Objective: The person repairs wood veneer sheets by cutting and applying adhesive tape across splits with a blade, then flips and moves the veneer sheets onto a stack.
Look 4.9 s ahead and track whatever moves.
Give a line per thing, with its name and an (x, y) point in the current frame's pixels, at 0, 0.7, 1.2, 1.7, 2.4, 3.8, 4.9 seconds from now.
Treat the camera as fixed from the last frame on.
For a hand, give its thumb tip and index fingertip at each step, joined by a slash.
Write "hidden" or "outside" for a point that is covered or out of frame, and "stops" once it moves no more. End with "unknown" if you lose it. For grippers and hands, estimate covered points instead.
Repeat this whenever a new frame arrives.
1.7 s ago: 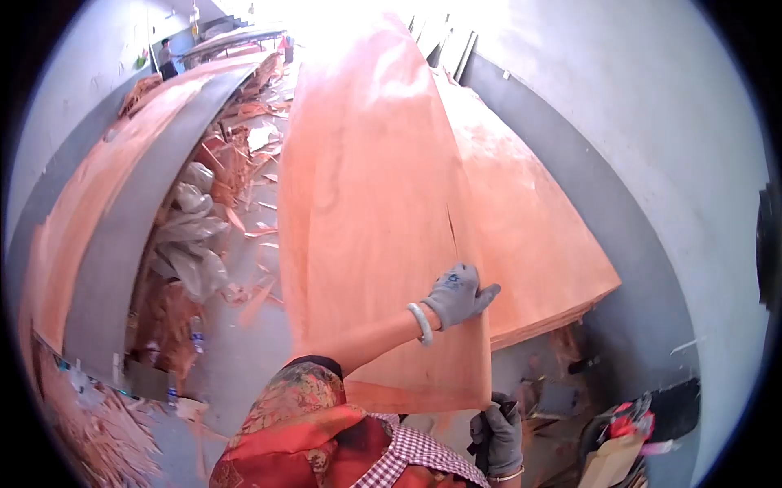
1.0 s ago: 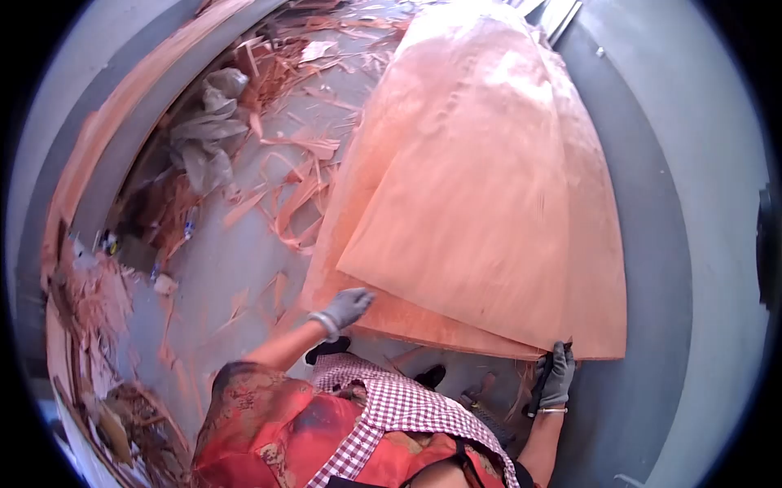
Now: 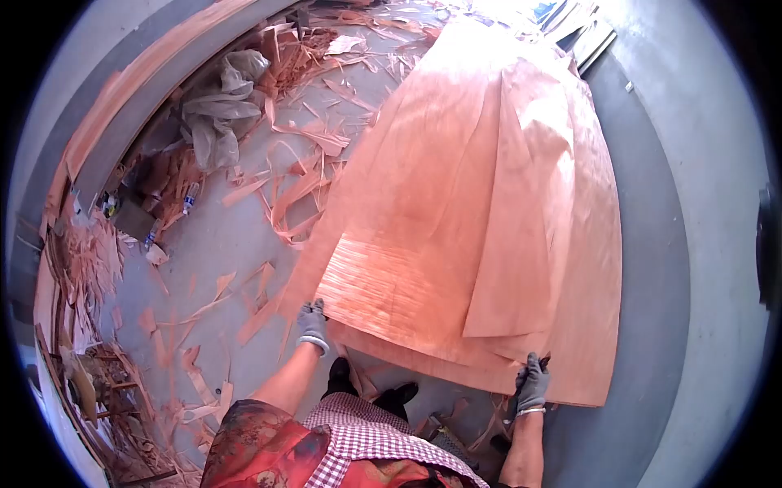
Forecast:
large wood veneer sheet: (458, 201) (439, 196) (434, 200) (428, 280) (435, 299) (520, 241) (535, 233)
long blue rod with black handle: (513, 405) (489, 419) (480, 419) (495, 412) (492, 411) (553, 411) (621, 340)
small dark blade: (544, 362) (523, 381) (512, 388) (524, 378) (516, 380) hidden hidden
left hand: (317, 298)/(316, 301) (286, 298)/(288, 303) (283, 299)/(281, 304) (290, 296)/(289, 304) (287, 295)/(284, 300) (360, 355)/(372, 340) (356, 366)/(364, 347)
right hand: (533, 354)/(532, 363) (511, 374)/(510, 381) (500, 378)/(501, 383) (511, 371)/(511, 376) (505, 373)/(505, 377) (546, 416)/(547, 419) (581, 483)/(585, 482)

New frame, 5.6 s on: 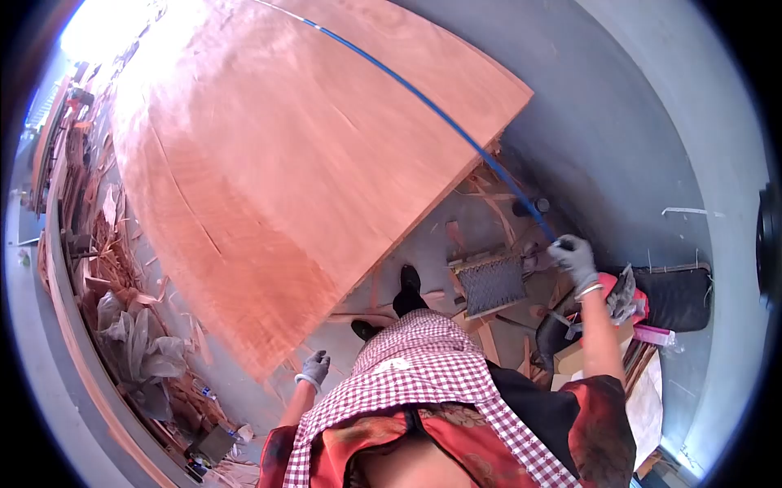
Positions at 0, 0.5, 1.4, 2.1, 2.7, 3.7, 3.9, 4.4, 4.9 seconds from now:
long blue rod with black handle: (422, 98) (260, 180) (149, 317) (164, 393) (149, 323) (184, 428) (194, 463) (168, 480) outside
small dark blade: hidden (405, 301) (206, 352) (220, 423) (214, 365) (241, 442) (241, 481) outside outside
left hand: (328, 357)/(324, 350) (318, 408)/(319, 400) outside (259, 472)/(266, 469) (251, 422)/(262, 423) (262, 487)/(264, 483) outside outside outside
right hand: (551, 248)/(554, 249) (390, 309)/(396, 310) (200, 351)/(204, 350) (210, 419)/(213, 417) (197, 357)/(200, 356) (223, 434)/(228, 439) (226, 476)/(230, 478) outside outside

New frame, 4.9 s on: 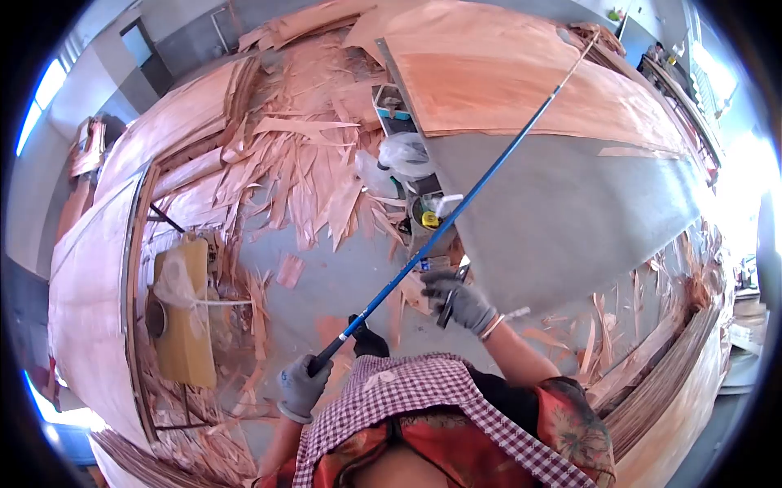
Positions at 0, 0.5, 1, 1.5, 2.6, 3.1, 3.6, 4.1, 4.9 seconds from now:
large wood veneer sheet: (519, 79) (519, 79) (519, 79) (519, 79) (489, 59) (474, 66) (470, 59) (471, 26) (503, 22)
long blue rod with black handle: (470, 195) (429, 111) (467, 83) (467, 61) (399, 76) (392, 75) (392, 70) (403, 36) (454, 8)
small dark blade: (452, 295) (442, 147) (452, 127) (452, 130) (427, 26) (457, 55) (426, 71) (423, 12) (451, 26)
left hand: (332, 364)/(319, 366) (303, 202)/(295, 203) (334, 124)/(327, 130) (372, 81)/(366, 89) (364, 79)/(358, 84) (377, 77)/(373, 81) (376, 68)/(371, 73) (384, 30)/(383, 28) outside
right hand: (439, 285)/(429, 278) (437, 134)/(432, 134) (440, 125)/(445, 127) (440, 126)/(445, 132) (421, 28)/(425, 30) (449, 51)/(448, 58) (415, 63)/(423, 71) (411, 7)/(413, 12) (483, 11)/(473, 17)

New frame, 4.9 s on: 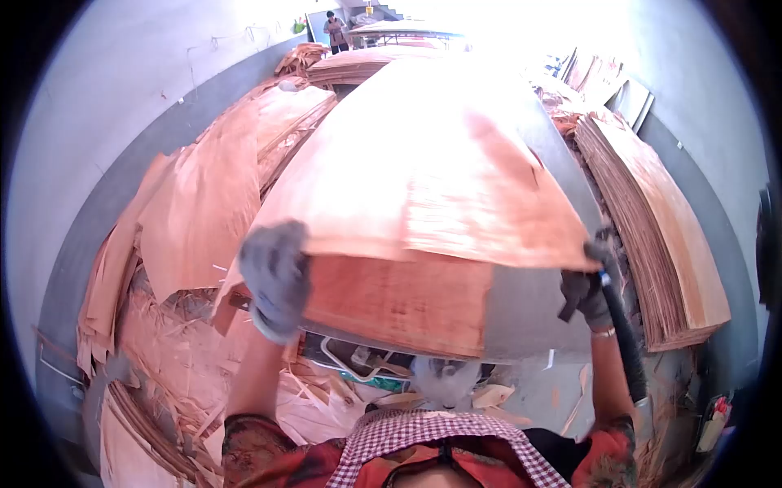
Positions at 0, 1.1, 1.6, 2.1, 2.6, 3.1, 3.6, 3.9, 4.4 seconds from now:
large wood veneer sheet: (422, 165) (444, 203) (477, 224) (491, 249) (456, 319) stops
long blue rod with black handle: (608, 290) (554, 364) (600, 269) (533, 254) (446, 259) stops
small dark blade: (574, 299) hidden hidden hidden (552, 375) (531, 431) (490, 412) (482, 416) (692, 356)
translucent plastic bag: (449, 408) (449, 408) (449, 408) (449, 408) (449, 408) (425, 417) (448, 423) (450, 420) (455, 417)
long white tape strip: hidden hidden hidden hidden hidden hidden hidden (470, 419) (596, 391)
left hand: (302, 252)/(299, 227) (363, 322)/(376, 302) (370, 328)/(385, 309) (372, 332)/(388, 313) (375, 337)/(390, 314) (428, 430)/(412, 419) (447, 397)/(444, 405) (455, 396)/(449, 399) (511, 414)/(511, 404)
right hand: (590, 245)/(582, 262) (546, 378)/(548, 379) (593, 408)/(595, 407) (526, 352)/(529, 348) (547, 371)/(545, 368) (525, 432)/(517, 438) (482, 422)/(478, 422) (471, 425)/(468, 415) (663, 372)/(659, 377)

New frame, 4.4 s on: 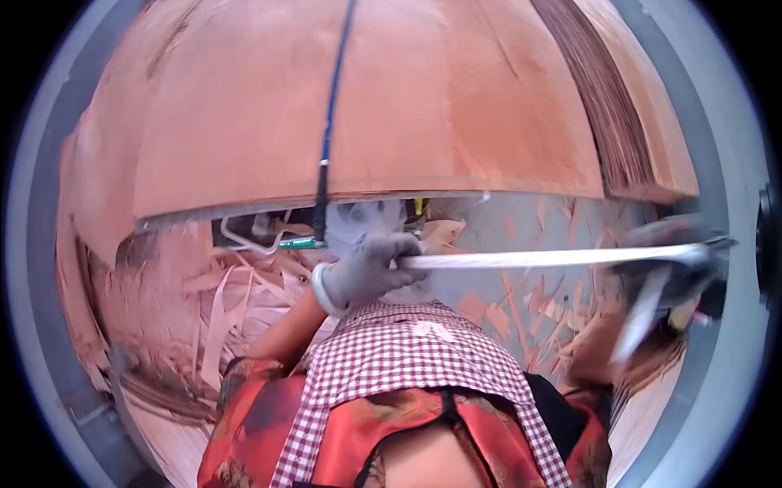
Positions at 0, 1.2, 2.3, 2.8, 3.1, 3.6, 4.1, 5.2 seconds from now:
small dark blade: (715, 246) hidden hidden (491, 233) (502, 207) (534, 187) (580, 119) (602, 145)
long white tape strip: (550, 257) (296, 251) (272, 362) (345, 343) (457, 303) (498, 193) (532, 165) (553, 148)
short white tape strip: (486, 195) (486, 195) (486, 195) (486, 195) (500, 204) (555, 205) (587, 122) (612, 141)
left hand: (422, 283)/(421, 266) (256, 239)/(259, 233) (250, 460)/(252, 463) (334, 336)/(335, 336) (447, 295)/(446, 302) (514, 198)/(511, 191) (563, 149)/(558, 134) (568, 143)/(557, 119)
right hand: (666, 253)/(658, 258) (294, 247)/(287, 242) (298, 246)/(293, 241) (482, 241)/(479, 228) (494, 212)/(489, 205) (537, 204)/(527, 204) (581, 126)/(573, 124) (609, 151)/(602, 150)

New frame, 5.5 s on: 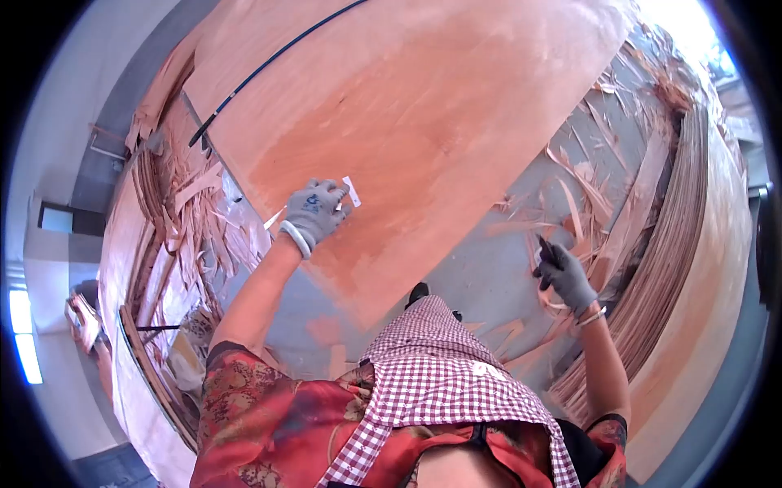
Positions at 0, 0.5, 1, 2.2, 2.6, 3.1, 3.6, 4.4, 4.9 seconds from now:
small dark blade: (546, 253) (475, 61) (507, 96) (577, 52) (628, 41) (548, 4) (542, 11) outside outside
long white tape strip: (275, 217) (325, 170) (340, 142) (503, 81) (603, 68) (555, 51) (550, 41) (573, 24) (573, 23)
short white tape strip: (539, 256) (464, 69) (500, 103) hidden hidden hidden hidden hidden hidden
left hand: (346, 209)/(346, 189) (416, 122)/(410, 106) (429, 103)/(421, 89) (560, 19)/(549, 8) (580, 24)/(576, 17) (516, 28)/(503, 16) (526, 17)/(516, 7) (553, 1)/outside outside
right hand: (542, 265)/(540, 255) (479, 71)/(472, 72) (511, 97)/(500, 96) (583, 56)/(565, 64) (625, 44)/(623, 49) (545, 7)/(538, 8) (545, 17)/(543, 20) outside/(557, 1) outside

